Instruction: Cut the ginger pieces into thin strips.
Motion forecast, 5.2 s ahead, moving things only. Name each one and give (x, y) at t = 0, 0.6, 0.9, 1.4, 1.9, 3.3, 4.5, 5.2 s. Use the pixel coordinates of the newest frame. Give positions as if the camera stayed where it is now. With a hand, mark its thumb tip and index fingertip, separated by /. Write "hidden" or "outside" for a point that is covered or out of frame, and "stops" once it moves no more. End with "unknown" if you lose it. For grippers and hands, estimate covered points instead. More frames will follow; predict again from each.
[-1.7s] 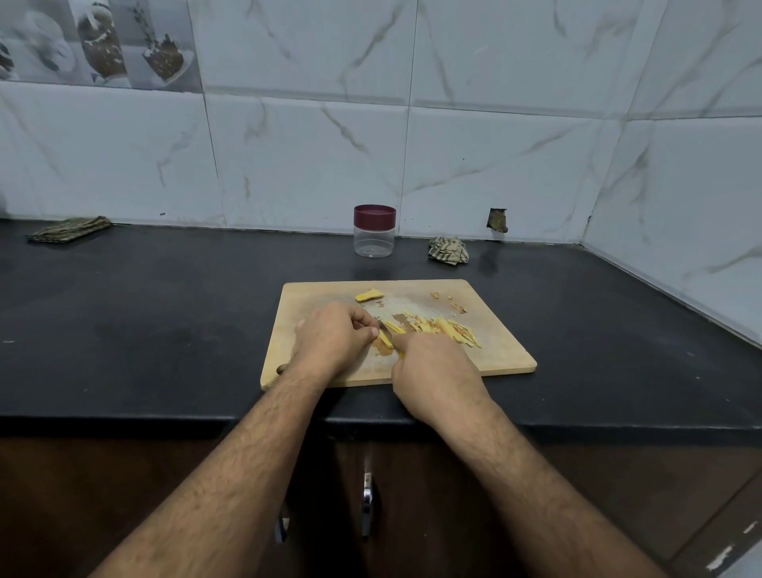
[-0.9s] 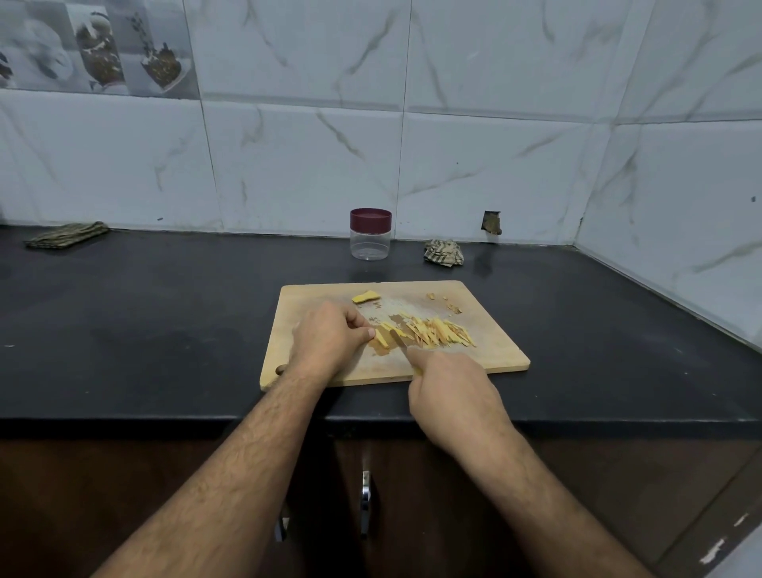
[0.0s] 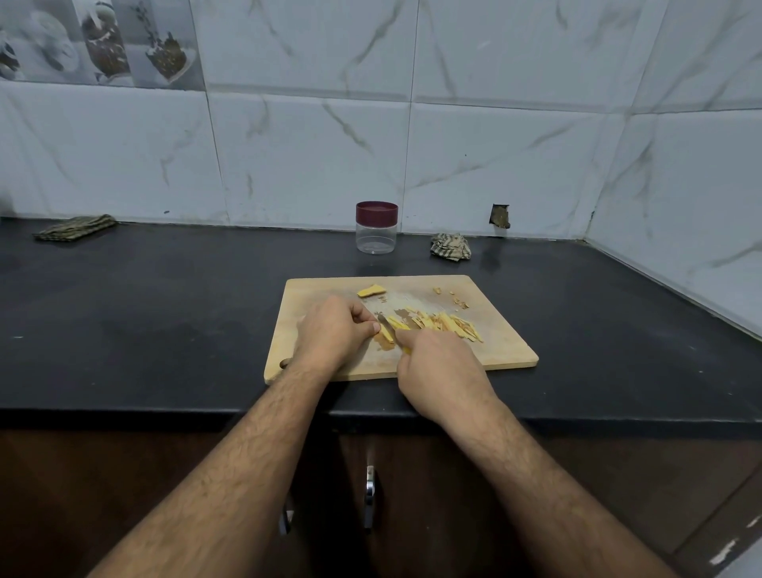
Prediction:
yellow-handled knife: (394, 334) (392, 333) (393, 335) (403, 346) (397, 339) (396, 339) (414, 343) (394, 338)
right hand: (406, 350)/(391, 321) (407, 356)/(390, 328) (415, 358)/(392, 333) (422, 367)/(400, 343) (412, 357)/(394, 328) (412, 354)/(392, 325) (431, 361)/(411, 331) (409, 352)/(390, 326)

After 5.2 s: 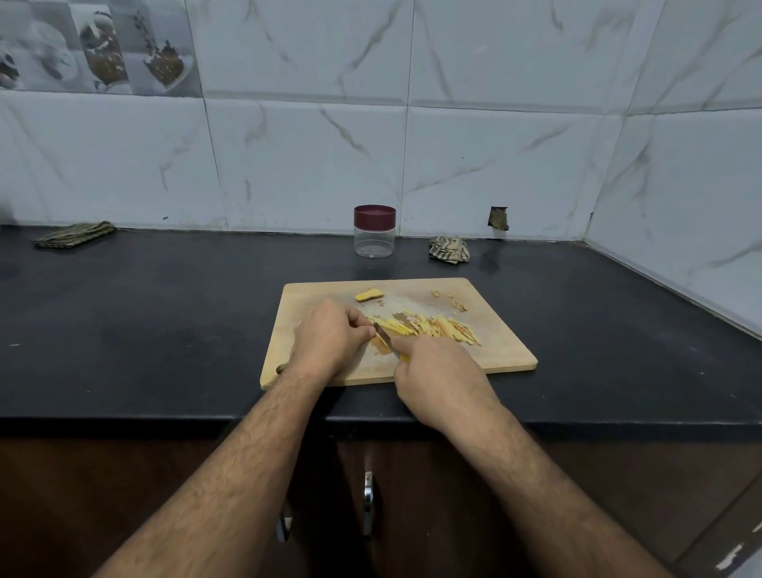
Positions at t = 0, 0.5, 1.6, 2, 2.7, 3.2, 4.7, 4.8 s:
left hand: (374, 326)/(374, 336) (375, 327)/(373, 335) (371, 327)/(372, 337) (371, 327)/(370, 337) (370, 326)/(367, 336) (370, 327)/(366, 338) (347, 311)/(358, 306) (349, 309)/(360, 307)
right hand: (406, 357)/(387, 330) (420, 383)/(396, 348) (408, 354)/(388, 328) (405, 362)/(382, 335) (406, 362)/(386, 339) (406, 357)/(386, 331) (411, 362)/(406, 343) (421, 362)/(416, 343)

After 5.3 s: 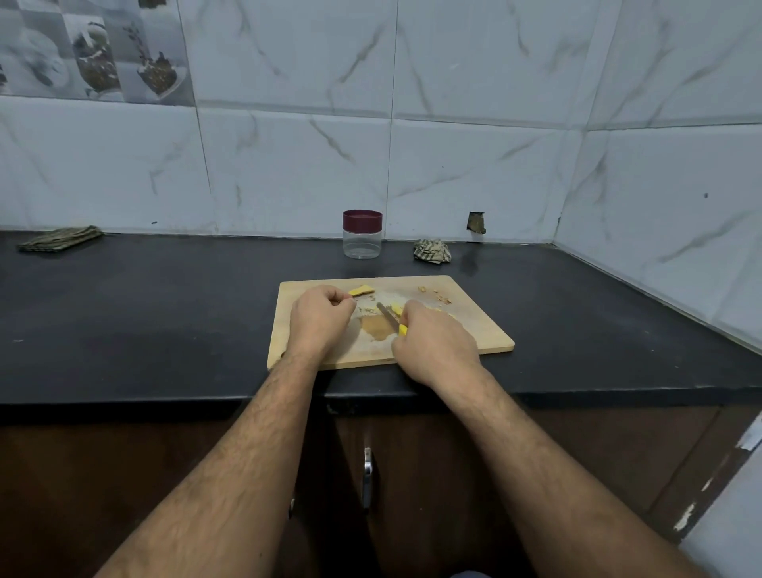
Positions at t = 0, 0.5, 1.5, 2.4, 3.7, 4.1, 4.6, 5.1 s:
yellow-handled knife: (394, 321) (394, 317) (420, 318) (402, 296) (401, 297) (413, 303) (405, 327) (396, 330)
yellow ginger slice: (361, 290) (361, 290) (361, 290) (366, 288) (362, 279) (386, 315) (378, 326) (379, 328)
pile of thin ginger strips: (399, 310) (398, 308) (411, 313) (429, 309) stops
left hand: (347, 298)/(353, 301) (346, 298)/(353, 302) (347, 298)/(352, 303) (359, 290)/(361, 290) (351, 279)/(356, 287) (378, 314)/(379, 320) (370, 320)/(362, 326) (378, 329)/(373, 318)
right hand: (408, 332)/(404, 322) (407, 325)/(402, 319) (434, 331)/(428, 320) (413, 310)/(408, 305) (411, 309)/(411, 302) (423, 317)/(406, 298) (422, 343)/(395, 307) (410, 342)/(389, 311)

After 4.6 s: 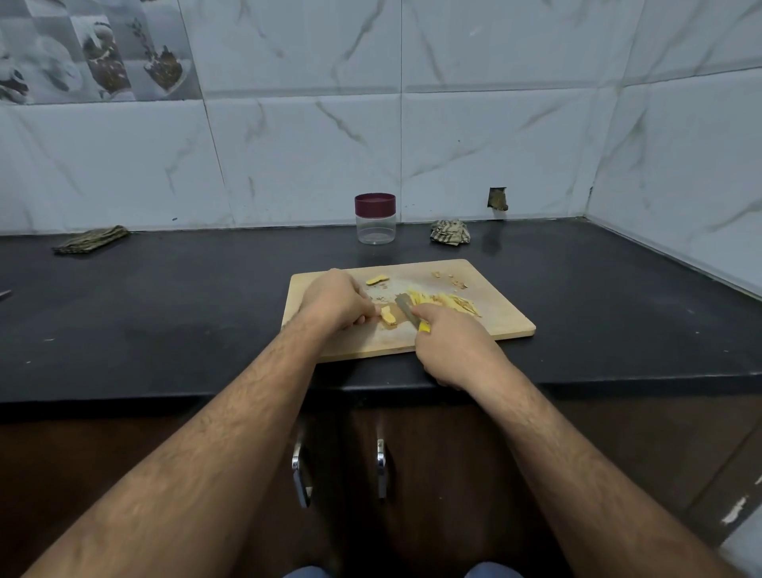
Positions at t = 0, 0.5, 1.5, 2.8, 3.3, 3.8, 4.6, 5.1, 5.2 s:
yellow-handled knife: (414, 317) (405, 320) (395, 318) (394, 315) (403, 326) (402, 314) (405, 317) (389, 310) (387, 309)
left hand: (380, 310)/(372, 316) (389, 318)/(385, 307) (390, 319)/(387, 308) (387, 317)/(386, 305) stops
right hand: (432, 333)/(404, 296) (419, 332)/(398, 300) (414, 335)/(390, 303) (411, 329)/(392, 303) (424, 342)/(400, 318) (422, 332)/(404, 303) (426, 335)/(407, 305) (410, 332)/(388, 307) (408, 332)/(387, 308)

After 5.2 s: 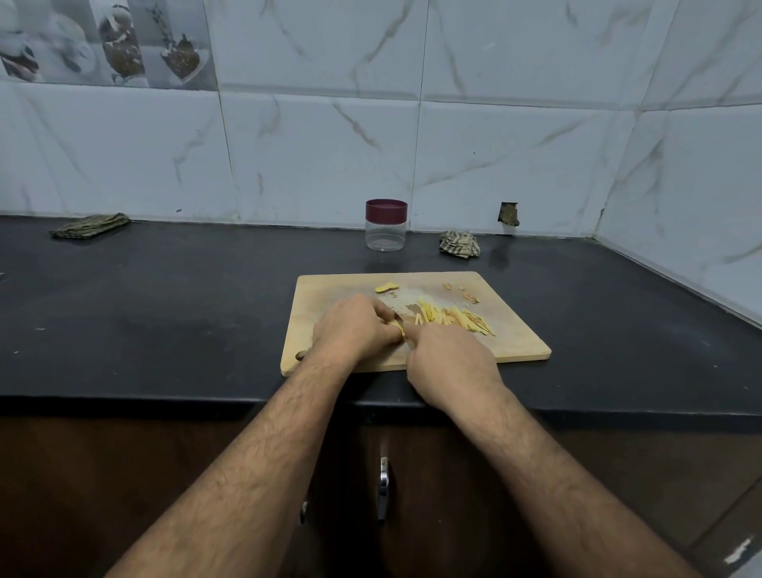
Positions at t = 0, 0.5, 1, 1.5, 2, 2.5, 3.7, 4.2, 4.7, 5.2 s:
yellow-handled knife: (400, 321) (420, 336) (400, 326) (414, 342) (414, 330) (399, 322) (428, 338) (430, 344) (410, 332) (408, 331)
left hand: (398, 325)/(395, 312) (396, 326)/(389, 310) (395, 327)/(393, 316) (397, 327)/(393, 316) (396, 326)/(389, 310) (393, 325)/(391, 316) (385, 316)/(390, 321) stops
right hand: (422, 347)/(400, 320) (443, 364)/(419, 325) (426, 349)/(401, 313) (441, 376)/(410, 340) (437, 356)/(414, 318) (423, 348)/(396, 316) (448, 356)/(427, 320) (444, 355)/(425, 326) (425, 347)/(402, 316) (425, 345)/(402, 313)

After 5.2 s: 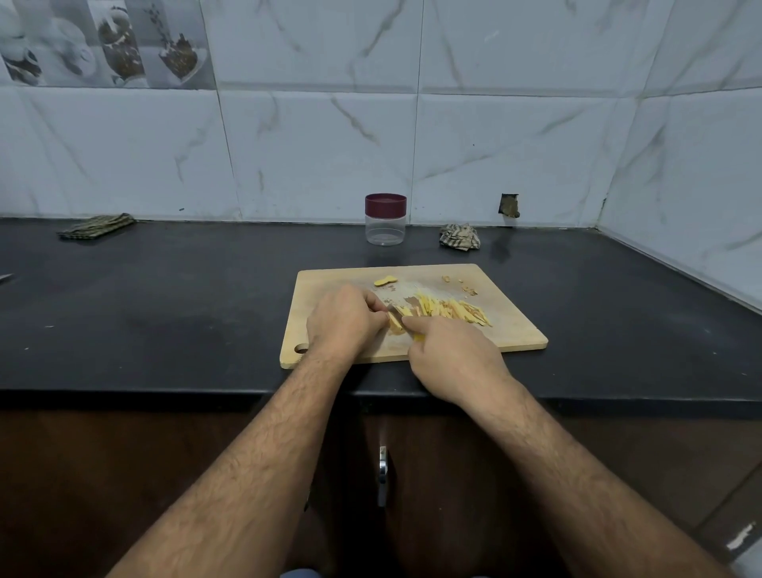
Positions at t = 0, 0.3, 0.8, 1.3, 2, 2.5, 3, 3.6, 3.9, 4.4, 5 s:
yellow-handled knife: (405, 323) (399, 318) (411, 337) (412, 326) (402, 326) (418, 329) (400, 321) (397, 319) (400, 323) (419, 330) (408, 331)
left hand: (381, 310)/(385, 312) (383, 309)/(386, 311) (383, 308)/(386, 310) (382, 310)/(386, 311) (381, 310)/(385, 312) (383, 307)/(383, 316) (381, 308)/(378, 314) (379, 309)/(377, 314) (378, 309)/(376, 314) (381, 309)/(378, 314) (361, 294)/(369, 289)
right hand: (421, 337)/(399, 306) (423, 339)/(397, 306) (440, 366)/(409, 329) (432, 343)/(408, 308) (429, 350)/(397, 322) (441, 346)/(416, 313) (419, 332)/(395, 306) (422, 332)/(389, 309) (428, 336)/(397, 310) (451, 348)/(418, 317) (423, 345)/(402, 313)

